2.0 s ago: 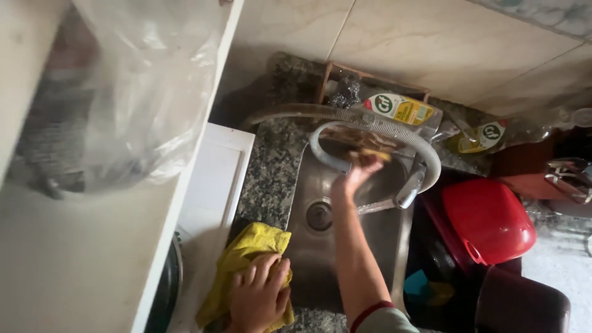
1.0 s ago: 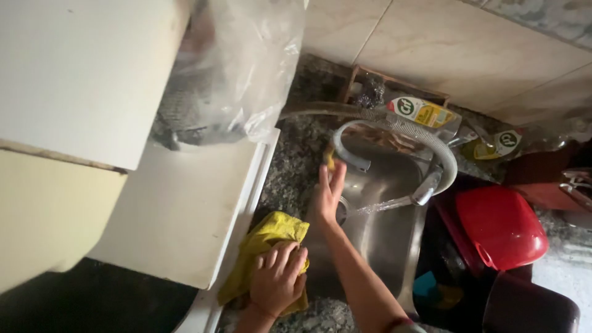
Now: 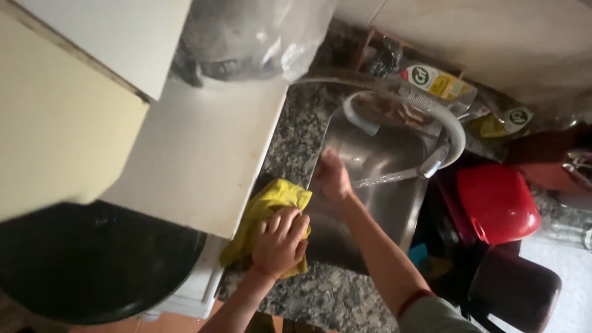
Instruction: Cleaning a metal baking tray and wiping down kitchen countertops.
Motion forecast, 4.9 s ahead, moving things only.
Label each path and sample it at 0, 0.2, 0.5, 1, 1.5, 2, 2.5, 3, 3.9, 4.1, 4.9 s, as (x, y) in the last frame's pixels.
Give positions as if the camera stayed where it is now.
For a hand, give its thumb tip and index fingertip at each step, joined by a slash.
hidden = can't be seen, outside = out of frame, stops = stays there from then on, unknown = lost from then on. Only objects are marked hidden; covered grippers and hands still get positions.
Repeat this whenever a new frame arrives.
yellow and green sponge: (332, 220) (331, 233) (330, 252) (347, 237) (366, 220) (387, 202) (388, 248) hidden hidden (354, 148) (382, 141)
right hand: (324, 154)/(318, 158) (300, 227)/(291, 223) (338, 260)/(329, 253) (358, 226)/(349, 221) (385, 222)/(384, 215) (397, 218)/(392, 215) (394, 244)/(385, 246) (393, 189)/(388, 172) (371, 233)/(371, 229) (360, 177)/(353, 171) (375, 126)/(383, 118)

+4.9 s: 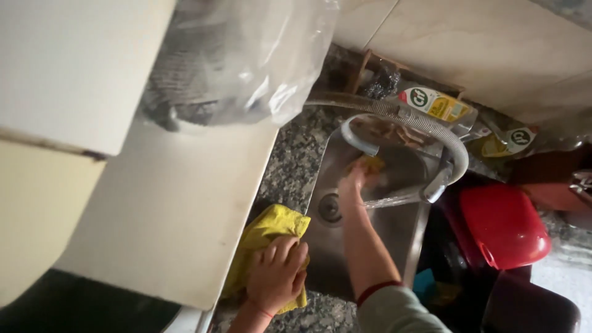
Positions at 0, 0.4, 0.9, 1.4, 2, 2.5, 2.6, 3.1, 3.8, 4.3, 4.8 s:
yellow and green sponge: (372, 165) (388, 143) (319, 180) (329, 145) (320, 200) (314, 239) (321, 236) (365, 215) (376, 206) (373, 225) (370, 246)
right hand: (365, 150)/(372, 142) (380, 144)/(384, 134) (318, 179)/(313, 180) (337, 135)/(331, 135) (305, 273)/(302, 267) (314, 249)/(312, 228) (317, 221)/(314, 204) (383, 212)/(367, 207) (389, 195)/(376, 182) (377, 191)/(372, 202) (375, 227)/(376, 226)

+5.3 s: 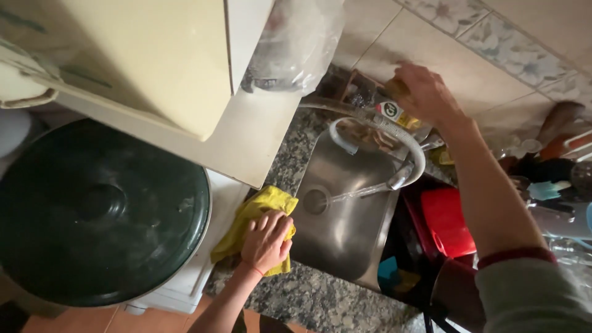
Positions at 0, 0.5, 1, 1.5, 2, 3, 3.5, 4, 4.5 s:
yellow and green sponge: (398, 90) (410, 98) stops
yellow cloth: (256, 225) (270, 226) (316, 226) (339, 207) (319, 218) stops
clear Cif dish soap bottle: (398, 115) (398, 115) (431, 114) (505, 165) (463, 237) (463, 223) (480, 238) (488, 227) (454, 223)
left hand: (288, 239)/(289, 218) (296, 234)/(289, 195) (311, 214)/(308, 205) (307, 183)/(297, 181) (341, 209)/(340, 202) (377, 233)/(378, 211) (381, 236)/(389, 230) (373, 241)/(392, 235) (405, 239)/(415, 197)
right hand: (398, 94)/(401, 72) (424, 122)/(435, 123) (457, 116)/(459, 122) (558, 173)/(550, 169) (518, 249)/(507, 236) (441, 219)/(440, 196) (460, 234)/(457, 205) (472, 240)/(459, 200) (422, 224)/(427, 208)

